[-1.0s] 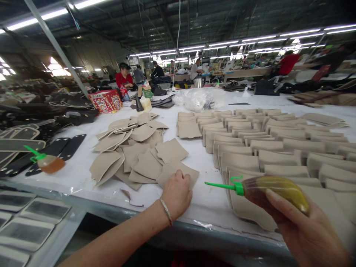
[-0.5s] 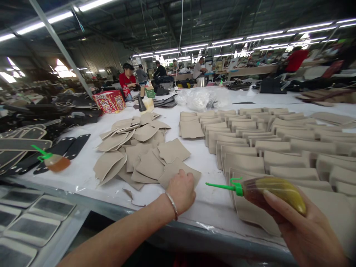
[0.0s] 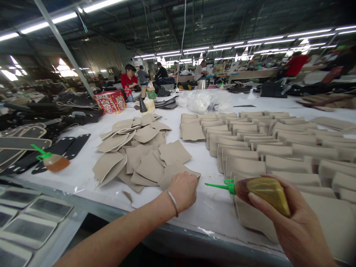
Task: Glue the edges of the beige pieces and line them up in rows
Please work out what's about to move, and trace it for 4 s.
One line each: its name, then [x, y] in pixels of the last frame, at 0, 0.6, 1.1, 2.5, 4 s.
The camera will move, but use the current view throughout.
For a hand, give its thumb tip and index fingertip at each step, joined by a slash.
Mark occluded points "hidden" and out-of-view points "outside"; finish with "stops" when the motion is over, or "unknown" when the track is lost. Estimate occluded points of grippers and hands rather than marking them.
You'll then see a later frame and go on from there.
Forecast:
glue squeeze bottle with green nozzle: [260, 194] [235, 185] [235, 183] [230, 202] [235, 186]
right hand: [252, 192]/[262, 179] [225, 185]/[236, 168] [227, 186]/[237, 170] [224, 200]/[230, 184] [227, 187]/[238, 173]

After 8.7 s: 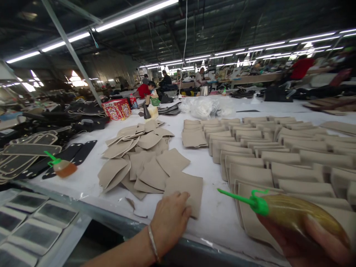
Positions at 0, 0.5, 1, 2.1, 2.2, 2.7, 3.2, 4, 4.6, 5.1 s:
glue squeeze bottle with green nozzle: [298, 219] [293, 219] [255, 195] [235, 188] [234, 191] [236, 197] [235, 204] [236, 194] [236, 206] [234, 203]
beige leather piece: [184, 193] [183, 189] [181, 187] stops
left hand: [188, 208]/[190, 200] [201, 205]/[196, 189] [190, 189]/[197, 179] [193, 192]/[195, 191] [193, 192]/[196, 191] [191, 192]/[196, 189] [191, 193]/[196, 189] stops
right hand: [298, 217]/[284, 198] [290, 215]/[282, 201] [248, 195]/[258, 179] [226, 190]/[234, 174] [225, 192]/[232, 176] [228, 199]/[235, 182] [229, 207]/[234, 187] [228, 198]/[235, 181] [229, 204]/[234, 185] [227, 209]/[233, 189]

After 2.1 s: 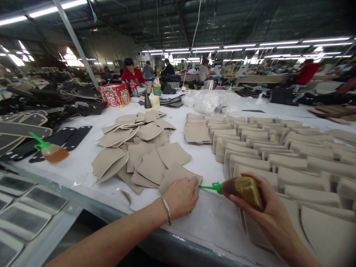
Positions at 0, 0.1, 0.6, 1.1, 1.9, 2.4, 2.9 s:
glue squeeze bottle with green nozzle: [242, 191] [241, 194] [242, 201] [242, 208] [243, 197] [243, 210] [241, 207]
right hand: [233, 192]/[242, 176] [232, 194]/[240, 178] [235, 202]/[241, 184] [235, 211]/[240, 190] [235, 202]/[242, 183] [236, 208]/[241, 187] [234, 214]/[240, 191]

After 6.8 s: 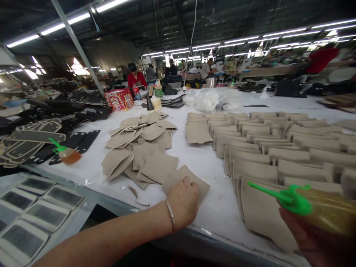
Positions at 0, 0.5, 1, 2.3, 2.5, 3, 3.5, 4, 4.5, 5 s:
glue squeeze bottle with green nozzle: hidden hidden [270, 211] [242, 196] [242, 203] [240, 216] [239, 219] [240, 224] [243, 200] [244, 204]
left hand: [194, 203]/[193, 193] [199, 204]/[201, 195] [192, 189]/[202, 185] [194, 190]/[200, 186] [194, 190]/[200, 186] [194, 191]/[200, 184] stops

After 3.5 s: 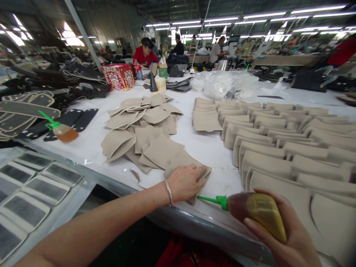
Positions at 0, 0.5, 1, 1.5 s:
glue squeeze bottle with green nozzle: [255, 212] [255, 217] [261, 193] [260, 197]
right hand: [247, 211]/[255, 194] [248, 213]/[254, 195] [254, 196]/[266, 181] [253, 197]/[264, 183]

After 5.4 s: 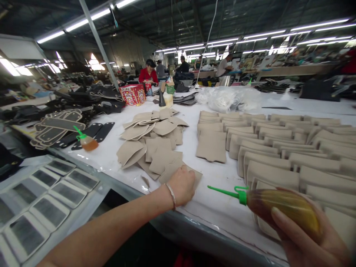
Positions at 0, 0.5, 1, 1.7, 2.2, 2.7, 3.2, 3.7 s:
glue squeeze bottle with green nozzle: hidden [286, 213] [272, 207] [238, 194] [237, 194] [241, 197] [239, 199] [231, 209]
left hand: [191, 188]/[191, 181] [194, 191]/[193, 180] [191, 184]/[195, 181] [193, 181]/[194, 183] [192, 181]/[197, 179] [193, 182]/[198, 176] stops

